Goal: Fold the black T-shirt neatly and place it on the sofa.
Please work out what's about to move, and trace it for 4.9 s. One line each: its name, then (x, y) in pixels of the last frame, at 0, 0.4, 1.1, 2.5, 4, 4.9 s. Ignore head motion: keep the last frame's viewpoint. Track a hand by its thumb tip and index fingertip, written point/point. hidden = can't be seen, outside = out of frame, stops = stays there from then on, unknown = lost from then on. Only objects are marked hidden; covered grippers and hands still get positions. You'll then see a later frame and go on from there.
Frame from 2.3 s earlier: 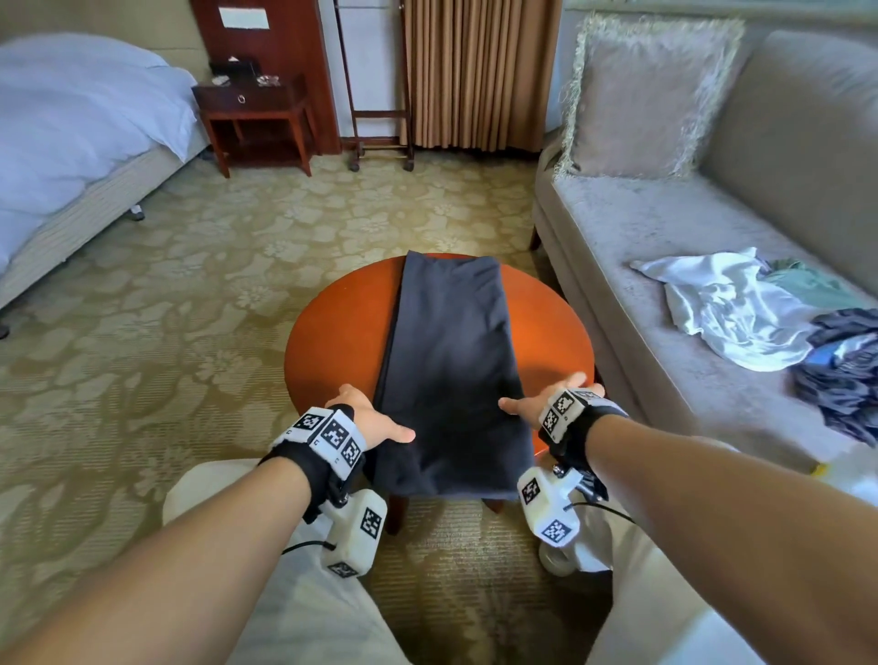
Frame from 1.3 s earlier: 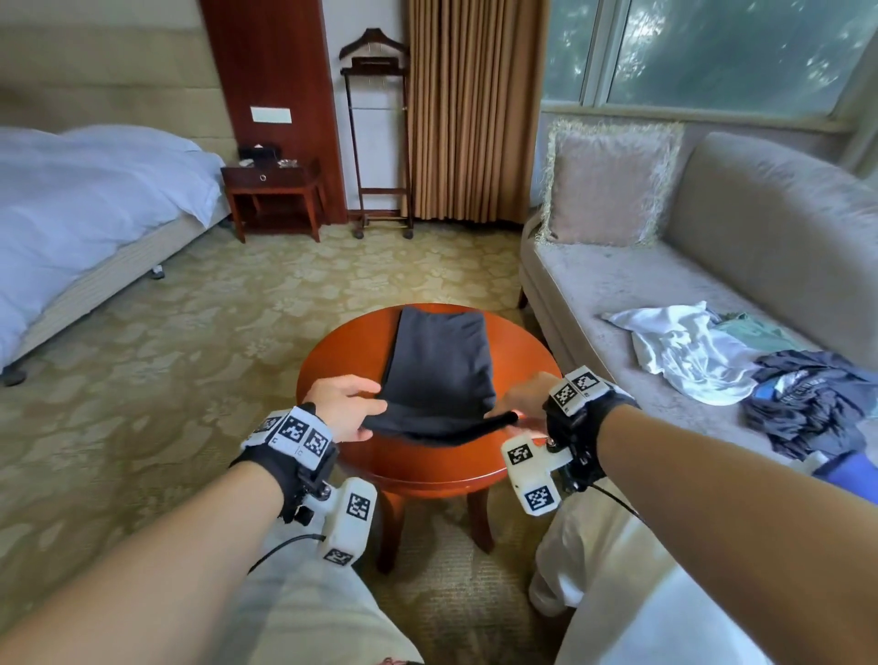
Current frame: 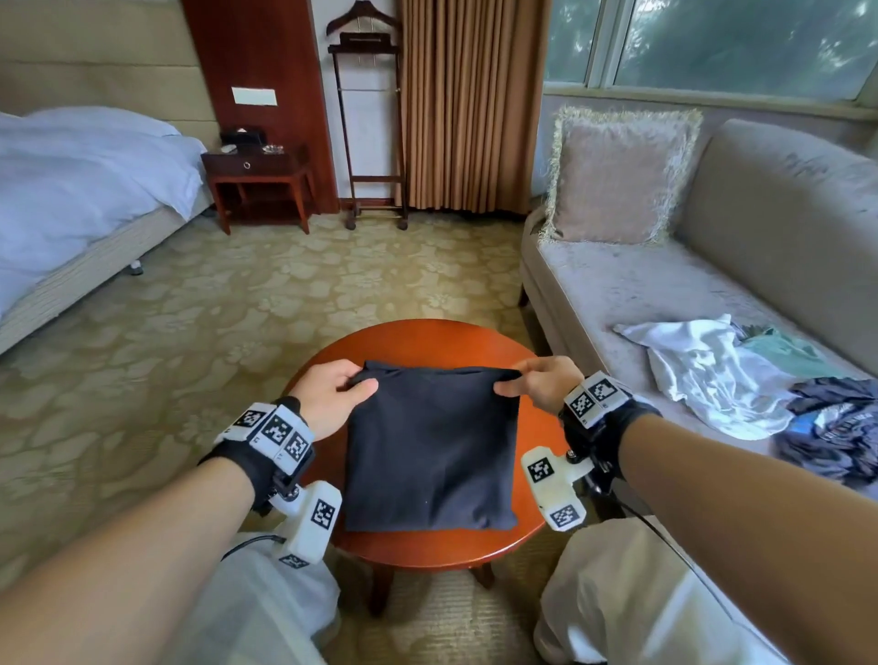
black T-shirt: (432, 447) (436, 434) (429, 440) (420, 432) (426, 436) (430, 443)
left hand: (372, 380)/(369, 387) (391, 370)/(387, 380) (388, 369)/(372, 384) (368, 479)/(348, 460) (363, 473)/(348, 469) (393, 470)/(374, 443)
right hand: (497, 390)/(503, 383) (481, 369)/(494, 371) (466, 371)/(487, 384) (481, 463)/(500, 460) (486, 510)/(499, 459) (478, 491)/(482, 475)

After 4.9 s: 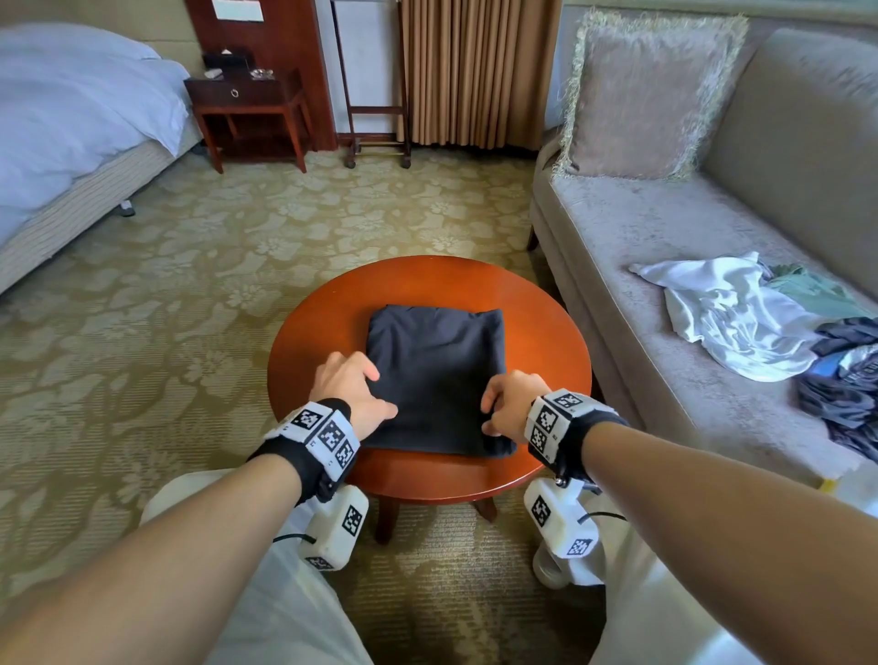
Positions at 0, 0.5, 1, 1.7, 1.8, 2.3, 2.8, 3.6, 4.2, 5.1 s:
black T-shirt: (435, 380) (434, 387) (439, 386) (440, 384) (445, 390) (456, 411) (458, 396) (456, 375) (449, 390) (442, 388)
left hand: (396, 407)/(376, 380) (416, 386)/(393, 357) (420, 362)/(403, 330) (406, 430)/(366, 425) (412, 441)/(367, 431) (390, 447)/(374, 452) (389, 399)/(381, 394) (394, 362)/(395, 353) (392, 359)/(373, 380) (395, 352)/(363, 384)
right hand: (484, 428)/(489, 412) (458, 378)/(478, 327) (458, 384)/(478, 337) (505, 422)/(538, 415) (497, 426)/(547, 421) (510, 453)/(517, 467) (530, 401)/(545, 366) (516, 343)/(525, 348) (509, 355)/(527, 364) (494, 355)/(533, 361)

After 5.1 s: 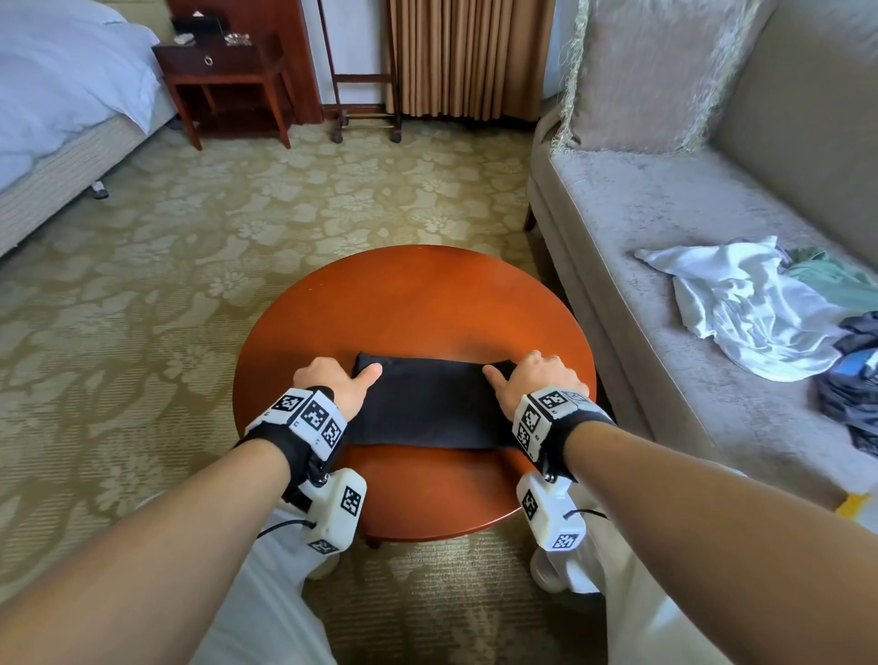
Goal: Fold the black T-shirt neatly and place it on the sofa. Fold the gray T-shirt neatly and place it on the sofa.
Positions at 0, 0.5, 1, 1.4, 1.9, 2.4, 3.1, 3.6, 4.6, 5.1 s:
black T-shirt: (429, 403) (444, 418) (516, 424) (771, 426) outside outside outside outside outside hidden
gray printed T-shirt: (851, 380) (851, 380) (851, 380) (851, 380) (851, 380) (851, 380) (851, 380) outside (819, 254) (532, 193)
left hand: (377, 363)/(341, 398) (408, 393)/(357, 389) (485, 393)/(420, 379) (728, 375)/(664, 365) outside outside outside outside outside (654, 83)/(588, 82)
right hand: (488, 365)/(531, 369) (498, 398)/(516, 408) (575, 417)/(593, 421) (877, 432)/outside outside outside outside outside unknown

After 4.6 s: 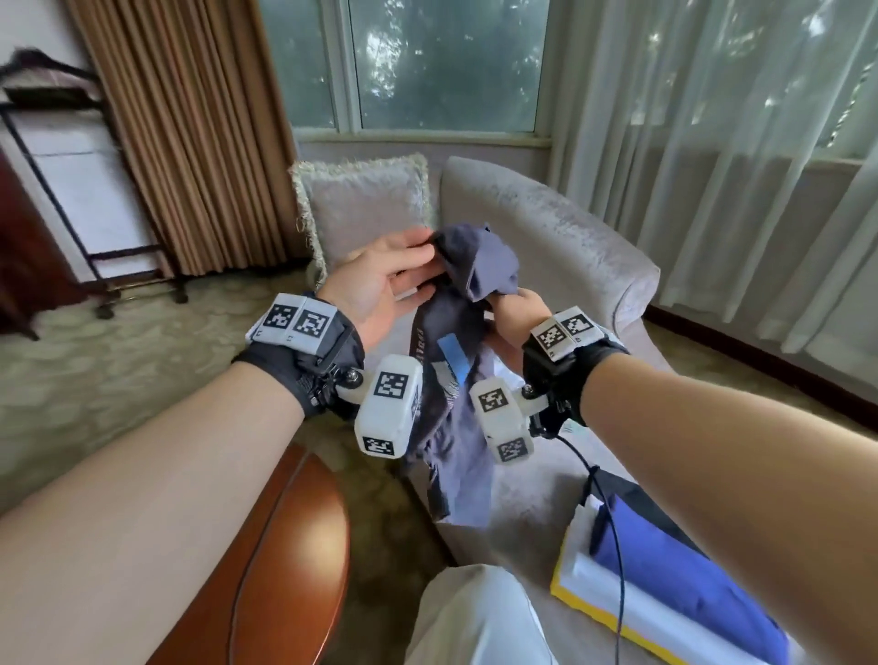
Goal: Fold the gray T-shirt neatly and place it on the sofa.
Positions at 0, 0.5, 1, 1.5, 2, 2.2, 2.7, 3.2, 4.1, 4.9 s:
gray printed T-shirt: (457, 370) (163, 428) (28, 588) (144, 534) (166, 538) (200, 550) (161, 567) (117, 559) outside outside
left hand: (430, 257)/(433, 234) (91, 431)/(86, 407) outside outside outside (3, 512)/outside outside outside unknown

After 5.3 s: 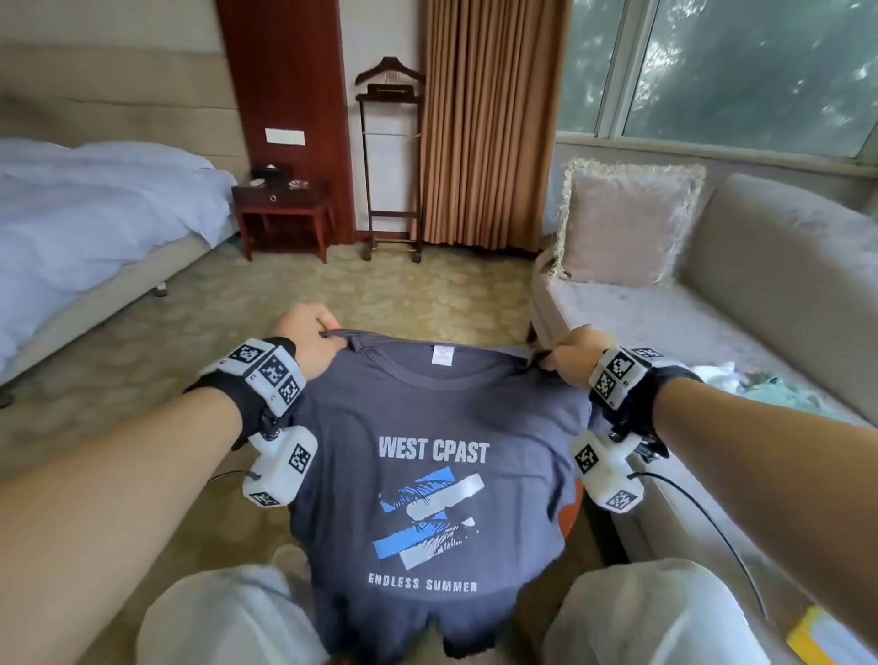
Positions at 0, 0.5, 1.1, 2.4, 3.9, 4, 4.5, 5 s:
gray printed T-shirt: (432, 494) (433, 488) (429, 489) (414, 478) (429, 493) (429, 493) (426, 486) (435, 492)
left hand: (341, 343)/(340, 343) (374, 356)/(344, 378) (390, 369)/(350, 379) (544, 465)/(518, 411) (366, 385)/(366, 368) (335, 390)/(325, 373) (270, 400)/(270, 415) (311, 424)/(314, 440)
right hand: (539, 365)/(552, 365) (504, 371)/(522, 389) (496, 373)/(514, 388) (574, 412)/(590, 412) (426, 401)/(437, 399) (390, 403)/(395, 408) (310, 463)/(338, 410) (307, 468)/(341, 410)

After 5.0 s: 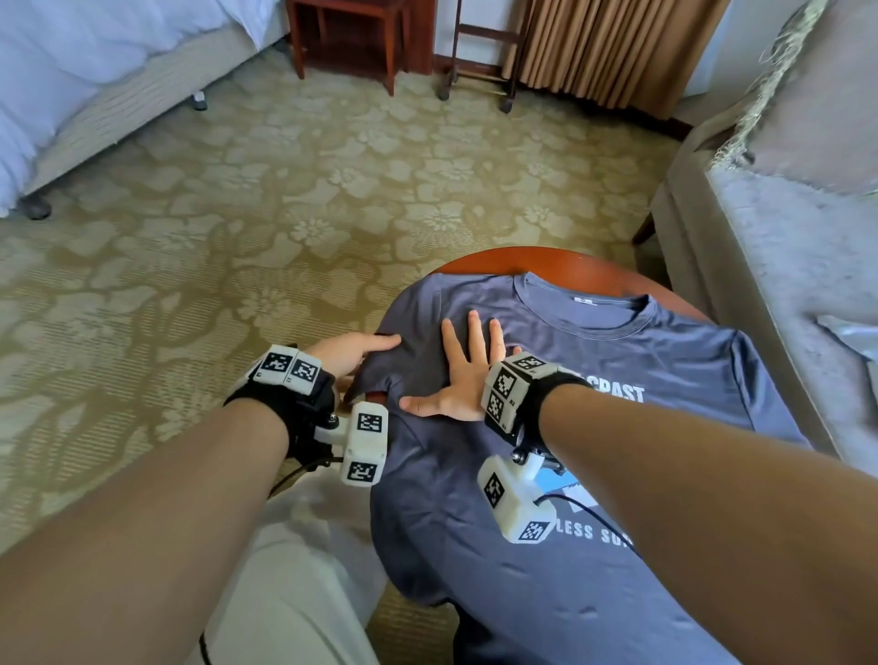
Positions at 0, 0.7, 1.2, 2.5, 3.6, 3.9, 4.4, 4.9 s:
gray printed T-shirt: (562, 459) (565, 466) (567, 461) (572, 463) (516, 432) (513, 429) (513, 424) (528, 427)
left hand: (406, 339)/(404, 359) (363, 317)/(363, 325) (394, 332)/(404, 366) (483, 313)/(486, 297) (757, 425)/(738, 367) (757, 447)/(733, 359) (761, 447)/(728, 359) (744, 374)/(714, 341)
right hand: (398, 406)/(444, 321) (403, 430)/(439, 321) (395, 433)/(442, 322) (558, 351)/(607, 300) (783, 417)/(779, 448) (798, 421)/(795, 435) (836, 406)/(847, 412) (841, 373)/outside

